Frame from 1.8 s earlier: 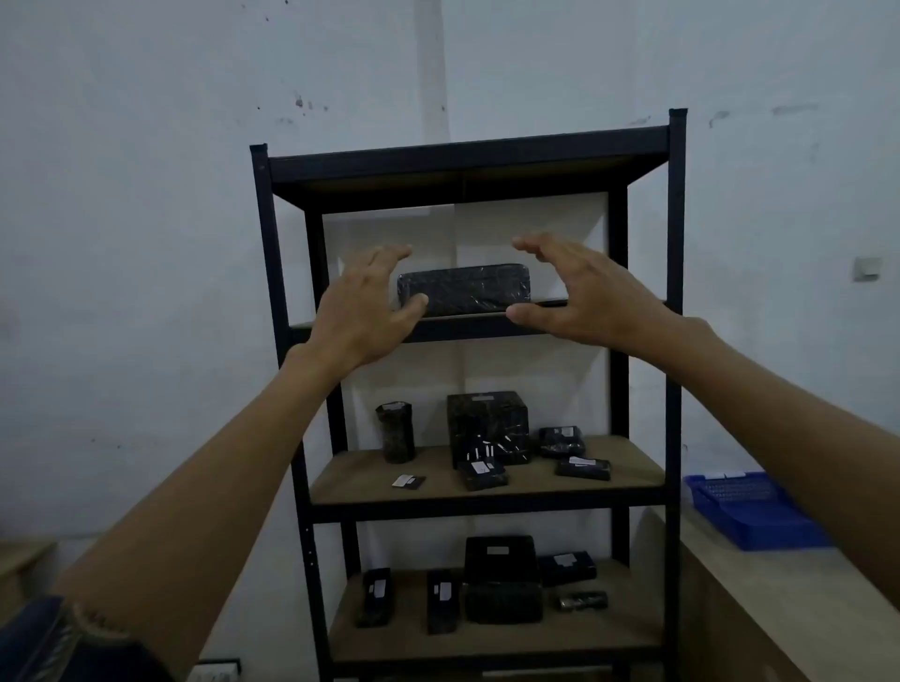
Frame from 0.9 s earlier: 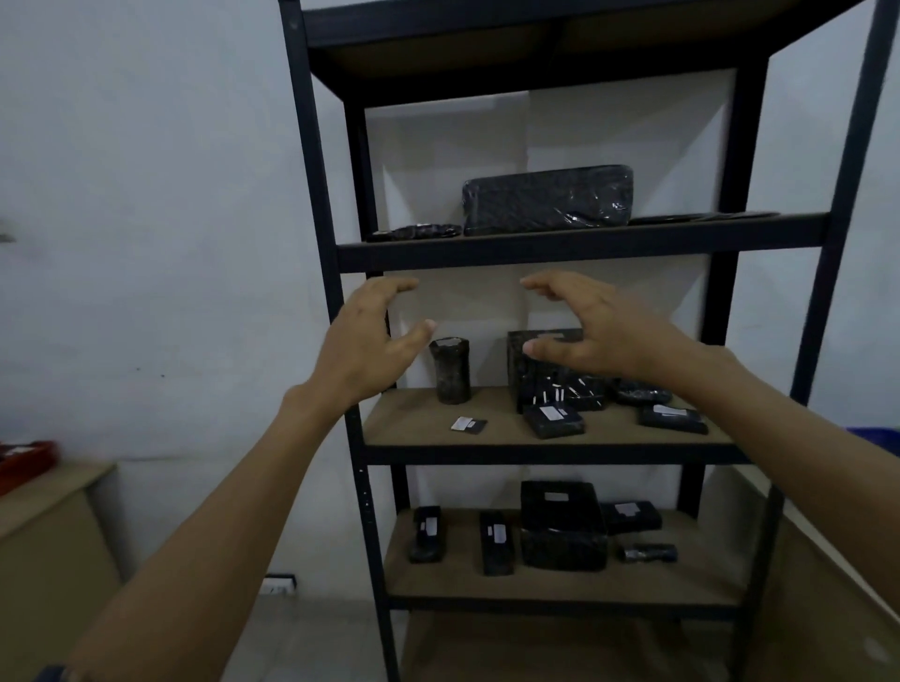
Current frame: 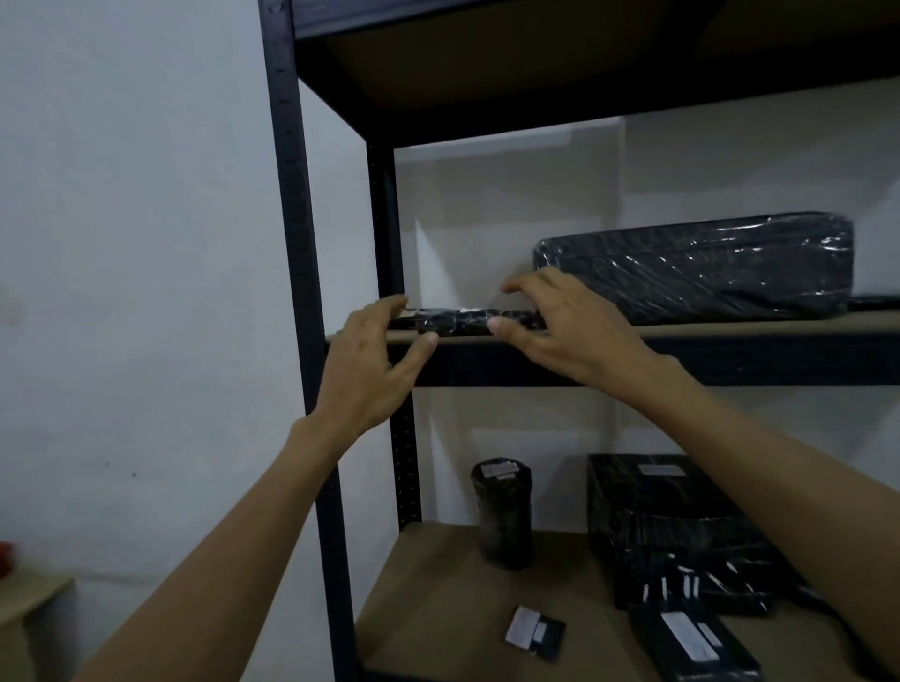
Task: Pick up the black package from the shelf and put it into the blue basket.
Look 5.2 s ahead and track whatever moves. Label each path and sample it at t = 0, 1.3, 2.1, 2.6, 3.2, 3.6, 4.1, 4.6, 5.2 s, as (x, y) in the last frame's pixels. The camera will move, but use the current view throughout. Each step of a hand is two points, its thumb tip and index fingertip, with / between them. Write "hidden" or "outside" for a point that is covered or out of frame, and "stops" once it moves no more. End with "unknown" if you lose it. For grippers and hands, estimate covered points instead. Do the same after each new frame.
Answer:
puffy black pouch with RETURN label: (464, 322) (483, 289) (627, 504) hidden hidden hidden hidden outside outside
left hand: (433, 332)/(409, 293) (428, 346)/(402, 344) (485, 639)/(471, 586) unknown
right hand: (492, 318)/(500, 282) (499, 303)/(516, 272) (688, 520)/(710, 483) unknown

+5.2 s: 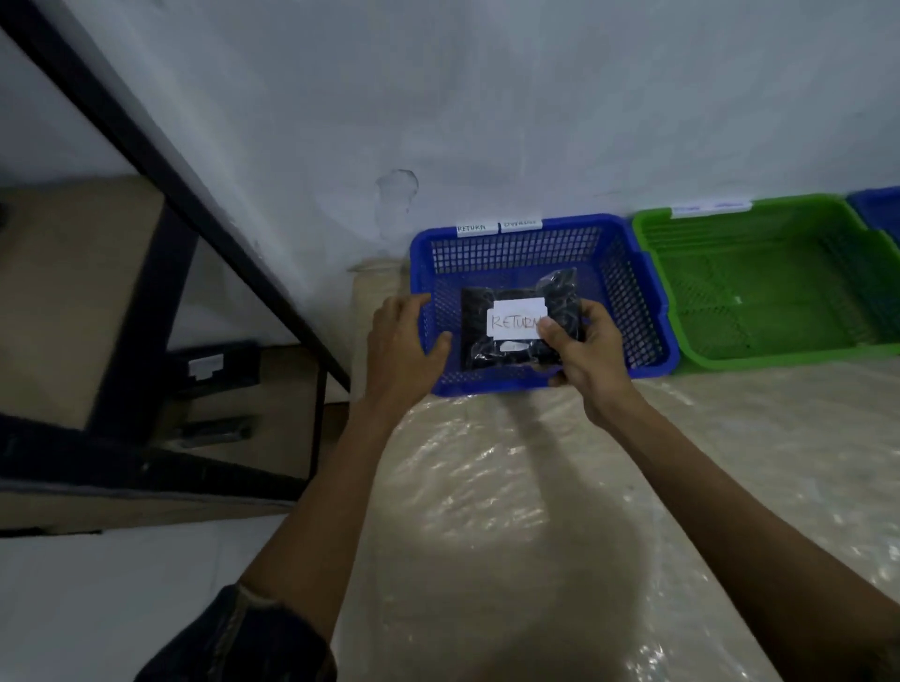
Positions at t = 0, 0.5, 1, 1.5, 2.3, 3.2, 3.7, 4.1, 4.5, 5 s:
puffy black pouch with RETURN label: (519, 322) (479, 295) (472, 292) (471, 288) (460, 420) hidden hidden hidden hidden hidden
left hand: (445, 334)/(426, 300) (426, 307)/(400, 269) (426, 309)/(402, 272) (424, 306)/(400, 269) (393, 474)/(390, 438) unknown
right hand: (542, 320)/(560, 308) (494, 292)/(508, 286) (475, 319)/(476, 282) (472, 317)/(482, 269) (458, 513)/(463, 453) unknown

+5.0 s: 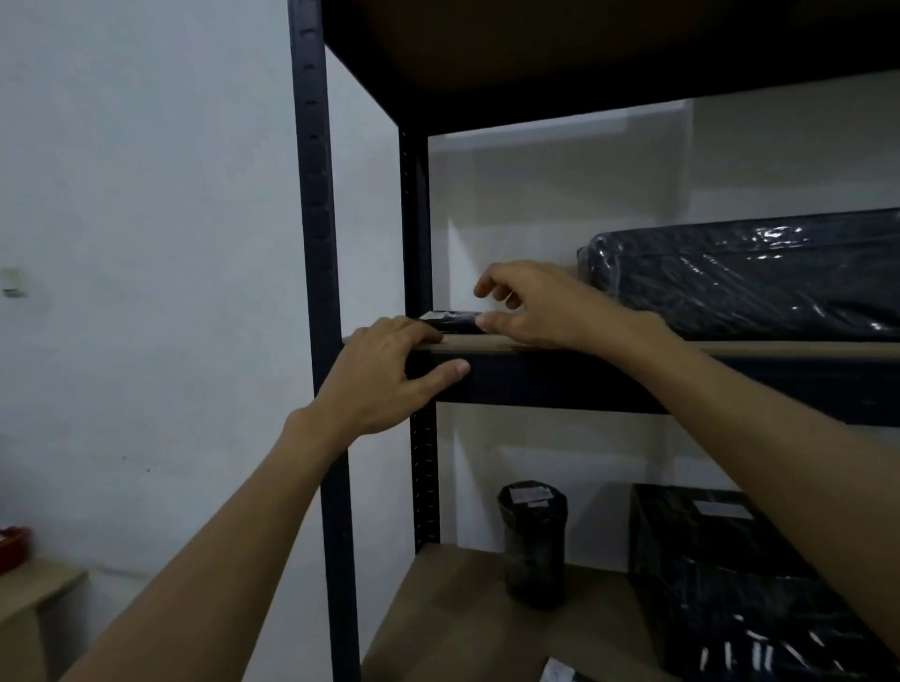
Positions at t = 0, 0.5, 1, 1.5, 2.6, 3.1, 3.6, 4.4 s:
small square black package with RETURN label: (457, 322) (460, 318) (473, 304) (486, 280) (495, 290) (495, 286) (527, 282) hidden
left hand: (466, 361)/(444, 336) (456, 358)/(434, 346) (457, 356)/(433, 345) (456, 356)/(430, 347) (456, 357)/(430, 346) (455, 360)/(431, 346) (430, 399)/(421, 367) unknown
right hand: (473, 319)/(473, 293) (448, 308)/(473, 330) (468, 319)/(499, 320) (478, 312)/(489, 284) (499, 317)/(501, 283) (497, 316)/(506, 270) (529, 323)/(543, 273) unknown

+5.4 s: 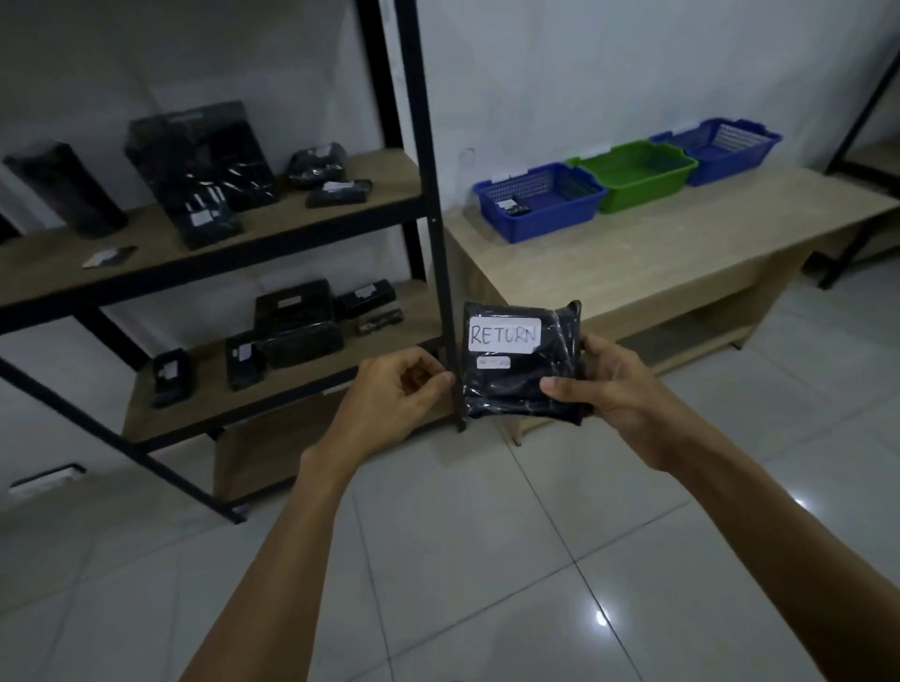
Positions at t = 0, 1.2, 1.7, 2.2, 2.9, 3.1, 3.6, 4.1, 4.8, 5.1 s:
small square black package with RETURN label: (522, 361) (616, 184) (577, 177) (539, 191) (516, 224) stops
left hand: (449, 376)/(444, 380) (572, 197)/(568, 201) (538, 190)/(537, 191) (513, 198)/(493, 195) (500, 210)/(484, 195) (499, 213)/(484, 196) (500, 212)/(485, 192) (504, 205)/(488, 192) (565, 170)/(565, 167) (587, 141)/(583, 139)
right hand: (539, 394)/(535, 344) (626, 188)/(619, 180) (585, 177)/(579, 176) (544, 188)/(541, 192) (522, 223)/(526, 218) (523, 223)/(520, 210) (522, 224)/(518, 213) (535, 207)/(530, 202) (594, 179)/(588, 177) (614, 159)/(605, 155)

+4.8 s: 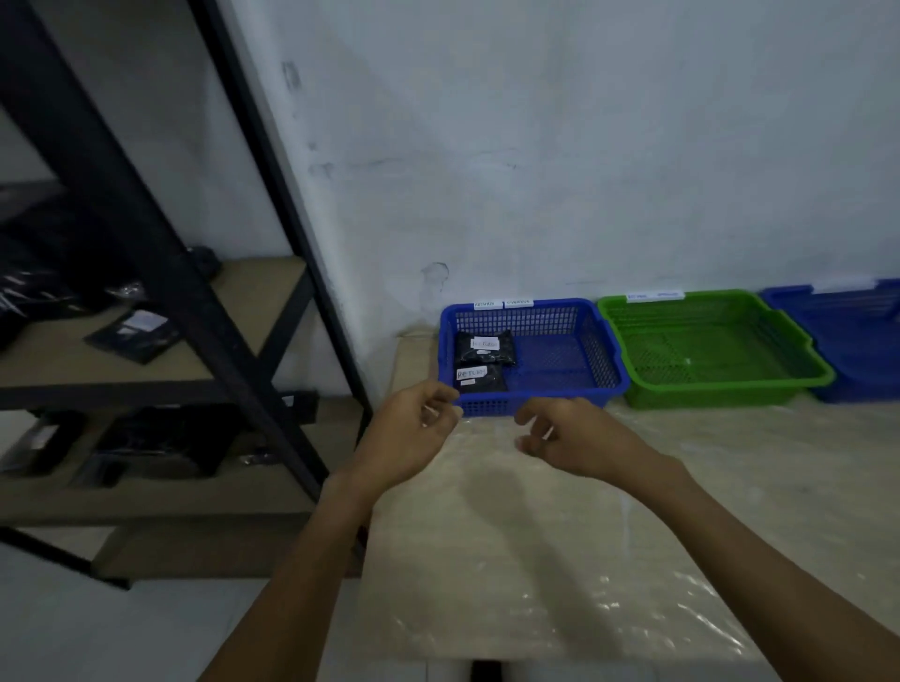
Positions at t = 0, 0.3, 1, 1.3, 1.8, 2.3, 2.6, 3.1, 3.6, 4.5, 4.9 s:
left hand: (458, 408)/(460, 401) (382, 458)/(386, 442) unknown
right hand: (510, 441)/(514, 421) (459, 501)/(465, 465) unknown

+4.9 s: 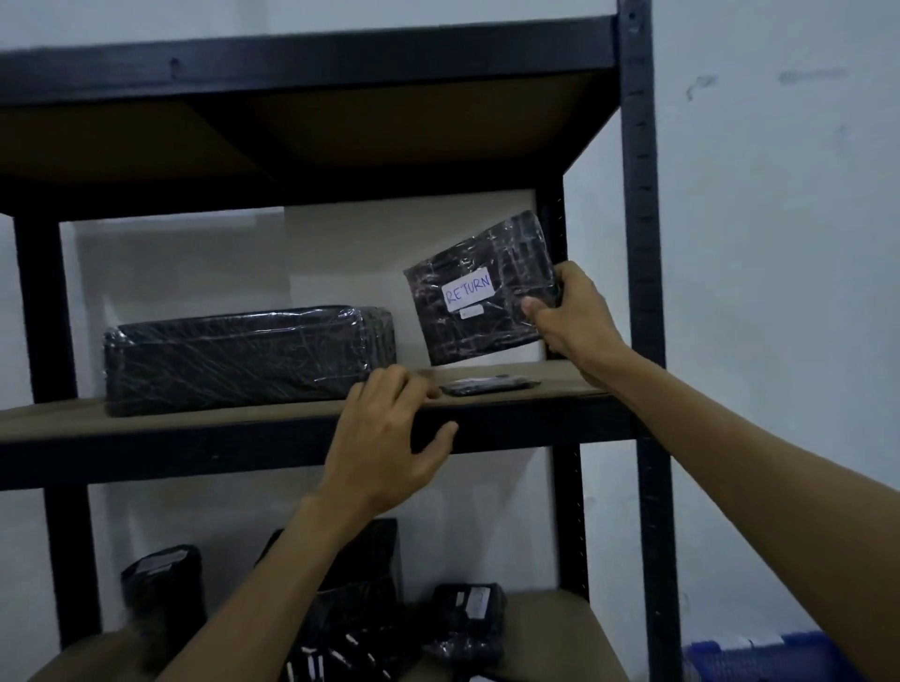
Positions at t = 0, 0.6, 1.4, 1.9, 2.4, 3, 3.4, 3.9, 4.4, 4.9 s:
flat rectangular black package with RETURN label: (482, 290) (721, 504) hidden outside outside outside outside outside outside outside
left hand: (455, 420)/(432, 402) outside unknown
right hand: (523, 295)/(533, 278) (817, 524)/(818, 487) unknown

